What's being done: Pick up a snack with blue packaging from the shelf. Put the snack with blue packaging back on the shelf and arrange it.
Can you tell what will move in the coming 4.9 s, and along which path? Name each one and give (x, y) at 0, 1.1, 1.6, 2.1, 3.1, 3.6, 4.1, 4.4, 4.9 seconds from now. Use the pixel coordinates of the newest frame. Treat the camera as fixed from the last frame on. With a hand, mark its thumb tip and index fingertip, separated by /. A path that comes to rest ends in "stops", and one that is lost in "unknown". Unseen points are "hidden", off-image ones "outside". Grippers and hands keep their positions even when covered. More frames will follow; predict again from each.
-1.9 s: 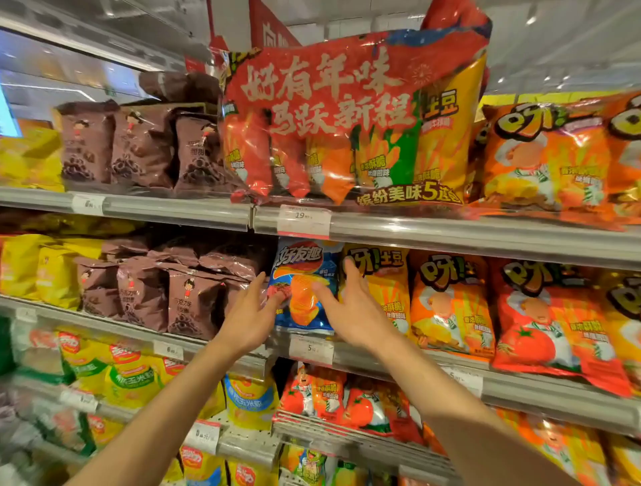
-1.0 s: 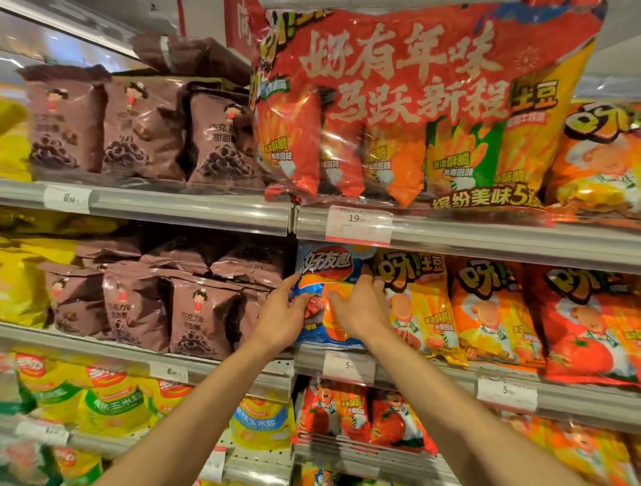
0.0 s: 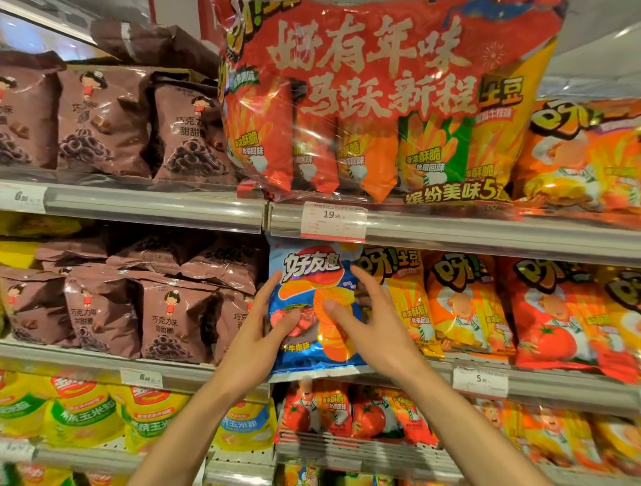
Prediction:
blue steak-flavor chip bag: (314, 307) outside outside outside outside outside outside outside outside
left hand: (296, 310)/(283, 269) outside/(617, 396) outside outside outside outside outside outside outside
right hand: (327, 300)/(350, 262) outside outside outside outside outside outside outside outside

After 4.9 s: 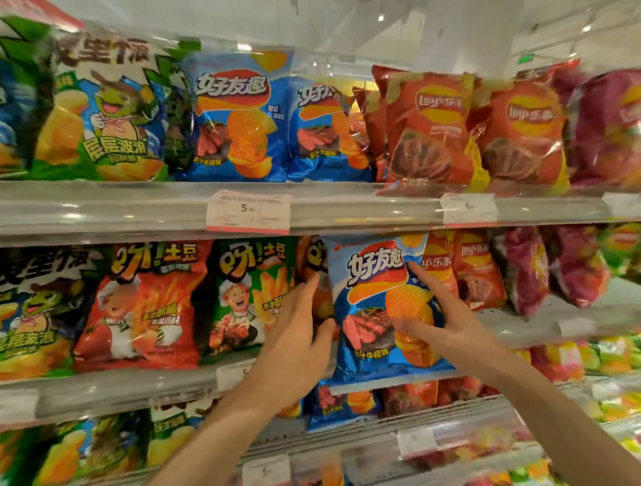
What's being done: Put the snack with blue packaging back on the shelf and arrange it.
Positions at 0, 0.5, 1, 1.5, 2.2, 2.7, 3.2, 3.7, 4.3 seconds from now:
blue steak-flavor chip bag: (386, 309) (413, 306) (433, 304) (442, 304) (463, 313) (456, 313) (402, 303) (351, 278) (334, 279)
orange potato stick bag: (314, 265) (334, 274) (345, 278) (345, 277) (362, 286) (350, 296) (291, 310) (229, 316) (224, 312)
left hand: (333, 316)/(318, 269) (354, 297)/(313, 264) (355, 293)/(323, 262) (340, 276)/(315, 250) (359, 296)/(332, 258) (346, 314)/(319, 266) (287, 335)/(255, 273) (221, 340)/(184, 277) (217, 333)/(182, 276)
right hand: (397, 321)/(406, 261) (429, 323)/(436, 266) (447, 317)/(459, 261) (458, 318)/(468, 262) (484, 327)/(495, 271) (477, 329)/(488, 272) (421, 319)/(432, 263) (364, 284)/(375, 237) (341, 296)/(351, 250)

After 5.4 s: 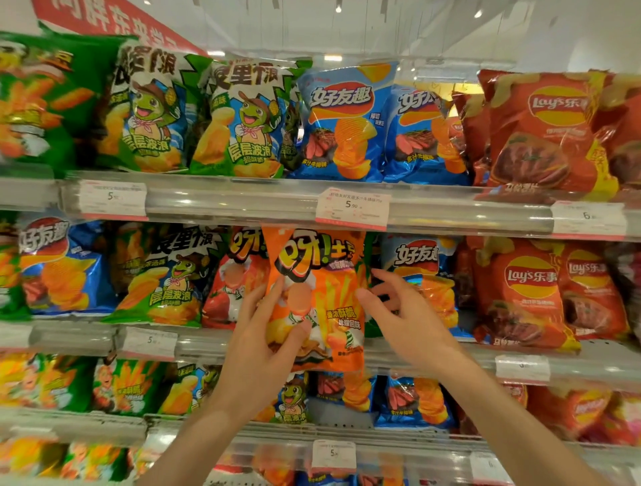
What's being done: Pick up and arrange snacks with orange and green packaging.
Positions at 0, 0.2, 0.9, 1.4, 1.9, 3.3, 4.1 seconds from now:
orange potato stick bag: (317, 299) (302, 306) (122, 312) (12, 304) outside outside (104, 266)
blue steak-flavor chip bag: (62, 267) (62, 267) (62, 267) (62, 267) (79, 268) (87, 296) (142, 307)
left hand: (307, 323)/(285, 272) (284, 334)/(263, 280) (14, 345)/(2, 285) outside outside outside (39, 283)/(31, 246)
right hand: (359, 289)/(370, 265) (330, 298)/(341, 271) (100, 312)/(127, 286) outside/(32, 264) (40, 248)/(121, 237) (34, 262)/(114, 262) (99, 276)/(179, 265)

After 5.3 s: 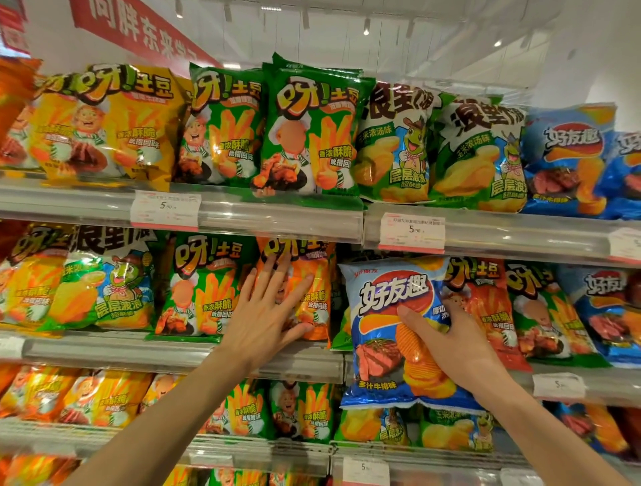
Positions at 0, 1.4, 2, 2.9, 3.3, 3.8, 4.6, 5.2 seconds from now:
blue steak-flavor chip bag: (403, 333) (560, 351) outside outside outside outside (580, 311) (561, 314)
green potato stick bag: (546, 313) (546, 313) (505, 304) (508, 310) (530, 310) (552, 325) (483, 331) (466, 330)
left hand: (312, 322)/(306, 273) (536, 342)/(511, 299) (561, 320)/(536, 284) (578, 315)/(541, 275) (602, 311)/(566, 270) outside/(625, 280) (590, 355)/(546, 290) (566, 354)/(527, 292)
right hand: (397, 304)/(433, 292) (589, 324)/(580, 301) outside outside outside outside (594, 286)/(589, 287) (564, 299)/(604, 272)

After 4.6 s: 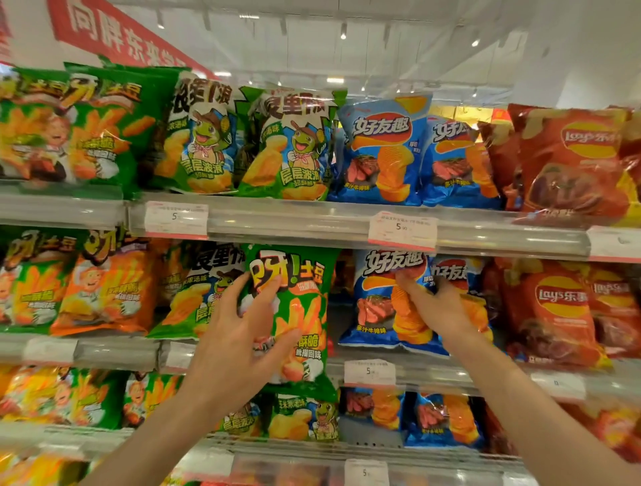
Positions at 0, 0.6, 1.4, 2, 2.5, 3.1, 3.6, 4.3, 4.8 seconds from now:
blue steak-flavor chip bag: (394, 299) (378, 301) stops
green potato stick bag: (290, 319) (271, 317) (271, 317) (270, 322) (229, 352) (4, 401) outside outside outside
left hand: (298, 334)/(280, 273) (281, 333)/(260, 274) (278, 330)/(256, 274) (274, 340)/(252, 284) (203, 384)/(185, 311) outside outside outside outside
right hand: (400, 273)/(413, 275) (377, 287)/(422, 259) (371, 328)/(368, 289) (325, 303)/(342, 275) (211, 323)/(256, 304) outside outside outside outside

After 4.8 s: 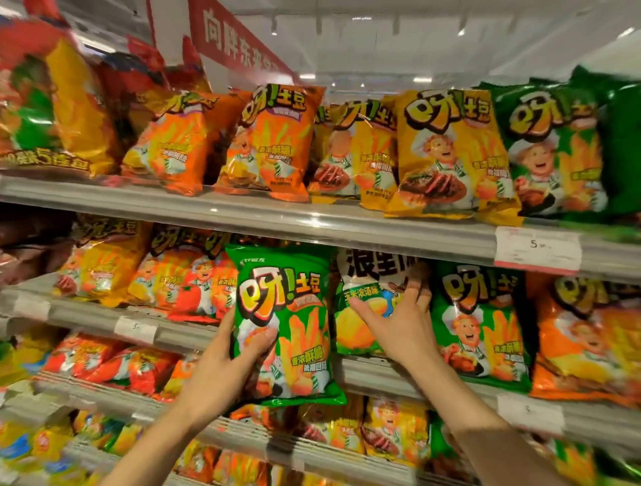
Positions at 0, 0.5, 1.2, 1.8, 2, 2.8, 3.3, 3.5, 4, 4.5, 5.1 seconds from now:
green potato stick bag: (285, 325) (282, 323) (330, 319) (381, 305) (382, 304) (363, 302) (336, 299) (336, 299) (336, 299) hidden hidden
green and white corn chip bag: (377, 301) (376, 296) (443, 340) (522, 368) (522, 367) (507, 367) outside outside outside outside outside
left hand: (274, 331)/(259, 301) (254, 329)/(232, 292) (314, 326)/(304, 287) (383, 298)/(366, 278) (383, 301)/(345, 269) (423, 344)/(410, 304) outside outside outside outside outside
right hand: (352, 298)/(412, 273) (358, 282)/(413, 266) (418, 344)/(498, 288) (500, 377)/(600, 327) (503, 377)/(600, 326) (500, 376)/(590, 326) outside outside outside outside outside

